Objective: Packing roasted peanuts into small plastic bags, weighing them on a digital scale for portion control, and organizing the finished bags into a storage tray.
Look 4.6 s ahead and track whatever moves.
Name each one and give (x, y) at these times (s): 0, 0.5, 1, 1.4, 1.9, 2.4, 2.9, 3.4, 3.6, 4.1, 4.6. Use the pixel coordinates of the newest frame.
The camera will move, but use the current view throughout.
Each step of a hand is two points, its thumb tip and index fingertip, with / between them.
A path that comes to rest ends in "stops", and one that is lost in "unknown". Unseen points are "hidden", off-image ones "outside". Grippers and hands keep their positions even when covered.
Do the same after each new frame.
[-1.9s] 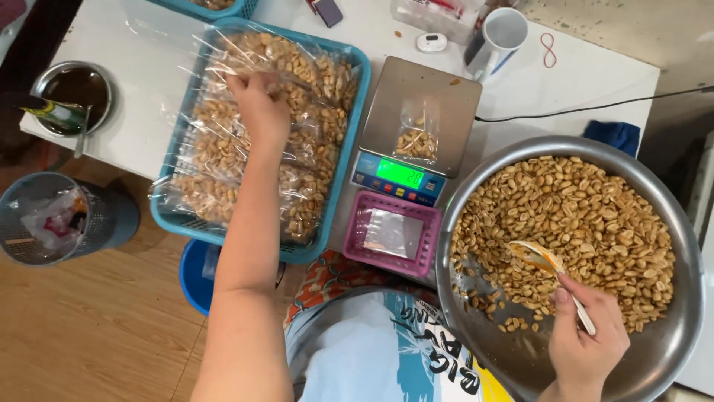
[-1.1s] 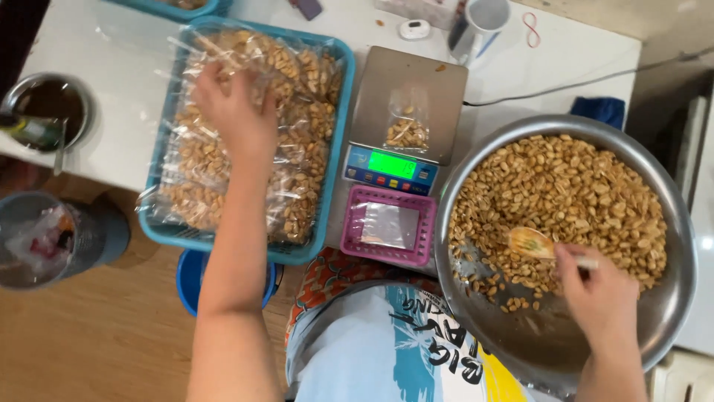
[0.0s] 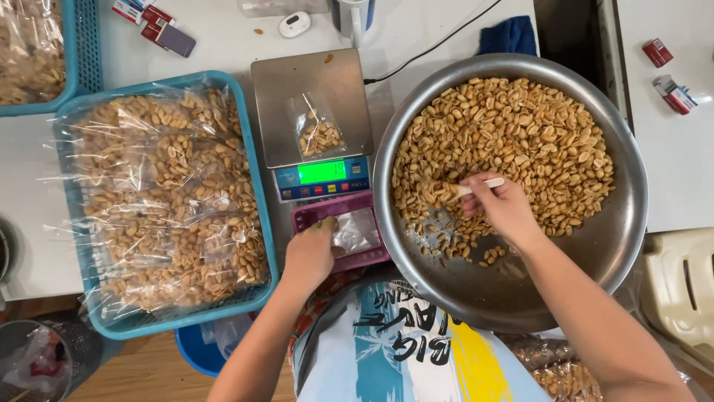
white plastic spoon: (464, 190) (448, 180) (484, 196) (480, 211) (459, 193) (475, 182) (502, 204) (551, 183) (507, 197) (479, 202) (456, 189)
small clear peanut bag: (317, 130) (317, 130) (317, 130) (317, 130) (317, 130) (317, 130) (317, 130) (317, 130) (291, 118) (133, 167) (137, 143)
small clear peanut bag: (353, 231) (350, 232) (387, 220) (425, 219) (409, 185) (416, 195) (447, 203) (372, 158) (318, 127) (310, 130) (310, 130)
left hand: (330, 249)/(334, 233) (327, 223)/(332, 224) (382, 218)/(378, 216) (419, 209)/(420, 204) (385, 176)/(387, 181) (402, 196)/(397, 190) (433, 200)/(430, 200) (376, 140)/(381, 155) (305, 104)/(303, 103) (107, 181)/(118, 160) (170, 176)/(169, 149)
right hand: (475, 180)/(465, 185) (466, 171)/(455, 172) (510, 185)/(493, 185) (494, 202)/(482, 204) (462, 180)/(460, 187) (499, 173)/(484, 175) (517, 199)/(504, 196) (577, 211)/(570, 197) (527, 216)/(521, 205) (497, 204)/(493, 198) (456, 191)/(465, 181)

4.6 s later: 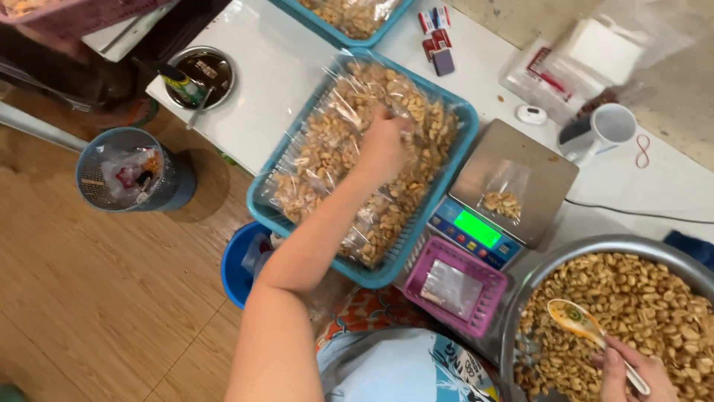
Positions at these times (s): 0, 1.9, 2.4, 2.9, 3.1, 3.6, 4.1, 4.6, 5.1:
white plastic spoon: (597, 337) (623, 352) (602, 388) (579, 379) (587, 370) (589, 325) (576, 321) (642, 369) (640, 373)
small clear peanut bag: hidden hidden hidden hidden (456, 294) (468, 291) (471, 292) (521, 312) (590, 345)
left hand: (399, 148)/(414, 132) (367, 114)/(363, 95) (446, 288)/(457, 273) (453, 295)/(453, 291) (447, 299)/(450, 290) (458, 269)/(458, 277) (458, 279)/(458, 288) (537, 306)/(534, 306) (617, 382)/(629, 349)
right hand: (602, 341)/(607, 338) (639, 350)/(639, 362) (607, 374)/(604, 399) (587, 372)/(585, 393) (598, 359)/(589, 368) (615, 332)/(601, 324) (601, 327)/(583, 321) (685, 380)/(656, 367) outside/(633, 383)

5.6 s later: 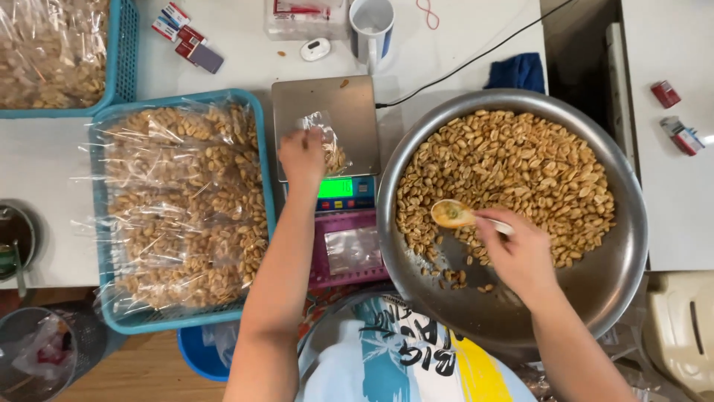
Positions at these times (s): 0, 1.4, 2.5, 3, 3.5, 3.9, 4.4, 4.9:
white plastic spoon: (471, 218) (530, 216) (530, 215) (472, 207) (470, 222) (446, 195) (444, 193) (485, 208)
small clear peanut bag: (316, 138) (445, 221) (325, 140) stops
small clear peanut bag: (331, 153) (324, 147) (187, 132) (122, 202) (129, 198) stops
small clear peanut bag: hidden hidden hidden hidden hidden hidden (359, 242) (381, 237)
left hand: (320, 127)/(318, 138) (448, 246)/(458, 205) (193, 145)/(187, 122) (133, 197)/(101, 190) (346, 230)/(349, 227) (359, 238)/(356, 235) (338, 248)/(348, 246) (389, 225)/(390, 220)
right hand: (478, 222)/(476, 216) (541, 244)/(537, 233) (551, 221)/(549, 212) (480, 212)/(484, 205) (476, 210)/(475, 223) (462, 186)/(452, 187) (459, 184)/(448, 186) (512, 197)/(494, 196)

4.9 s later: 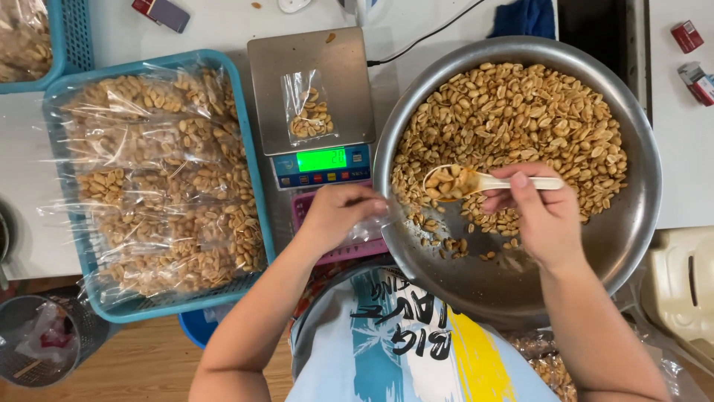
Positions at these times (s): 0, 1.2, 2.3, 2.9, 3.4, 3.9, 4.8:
white plastic spoon: (489, 183) (503, 189) (480, 237) (487, 241) (478, 237) (486, 207) (482, 185)
small clear peanut bag: (308, 112) (296, 103) (445, 202) (451, 212) (447, 219) (316, 117) (307, 118)
small clear peanut bag: (376, 221) (315, 120) (309, 116) (309, 116) (309, 116) (297, 98) (360, 165)
left hand: (384, 207)/(385, 201) (303, 90)/(296, 97) (448, 208)/(461, 193) (446, 198)/(455, 197) (462, 211)/(465, 212) (304, 96)/(305, 105) (384, 187)/(363, 141)
right hand: (518, 171)/(498, 170) (519, 204)/(508, 198) (477, 226)/(462, 209) (488, 231)/(470, 203) (483, 231)/(462, 200) (492, 213)/(486, 209) (500, 174)/(489, 176)

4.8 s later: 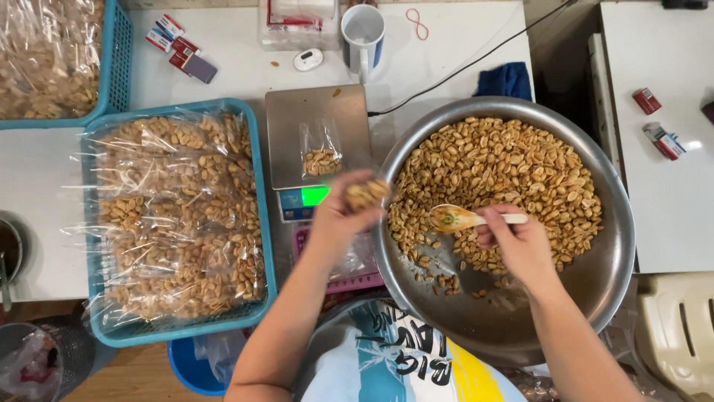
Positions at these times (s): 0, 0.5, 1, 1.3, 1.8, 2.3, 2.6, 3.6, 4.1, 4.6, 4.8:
white plastic spoon: (475, 219) (488, 229) (500, 229) (498, 226) (462, 227) (452, 230) (444, 227) (436, 219) (441, 205) (447, 221) (441, 224)
small clear peanut bag: (320, 154) (320, 154) (309, 136) (202, 134) (116, 215) hidden hidden hidden hidden hidden hidden
small clear peanut bag: (365, 194) (432, 229) (329, 152) stops
left hand: (386, 216)/(368, 174) (434, 256)/(435, 199) (324, 134)/(320, 130) (221, 134)/(223, 124) (120, 210)/(106, 217) (241, 345)/(245, 326) (317, 388)/(300, 360) (346, 259)/(344, 245) (355, 261)/(349, 257) (331, 243)/(336, 245) (323, 243)/(330, 246)
right hand: (491, 209)/(481, 211) (500, 251)/(490, 243) (511, 245)/(509, 237) (509, 239)/(506, 230) (475, 232)/(473, 222) (460, 237)/(456, 228) (452, 234)/(450, 226) (433, 211)/(437, 217) (444, 194)/(438, 203) (459, 210)/(451, 214) (457, 214)/(447, 218)

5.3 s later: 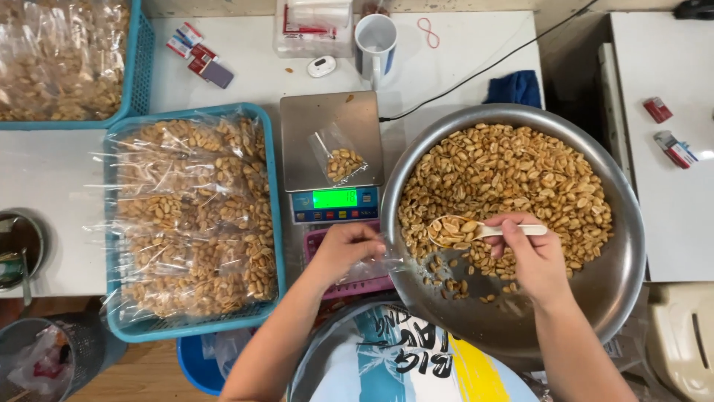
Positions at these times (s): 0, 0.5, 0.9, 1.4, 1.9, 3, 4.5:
white plastic spoon: (483, 231) (468, 238) (554, 222) (442, 220) (433, 223) (489, 233) (452, 242)
small clear peanut bag: (339, 157) (339, 157) (339, 157) (308, 119) (343, 174) (341, 161) (340, 157)
small clear peanut bag: (377, 264) (436, 236) (393, 191) (341, 165) hidden (318, 143) hidden
left hand: (385, 247)/(382, 245) (451, 257)/(450, 225) (402, 182)/(394, 176) (307, 131)/(294, 120) (358, 196)/(327, 159) (327, 141)/(327, 140) (357, 250)/(356, 246)
right hand: (507, 220)/(489, 221) (481, 247)/(473, 248) (560, 250)/(554, 241) (446, 223)/(445, 218) (442, 218)/(437, 218) (503, 251)/(497, 241) (455, 228)/(457, 239)

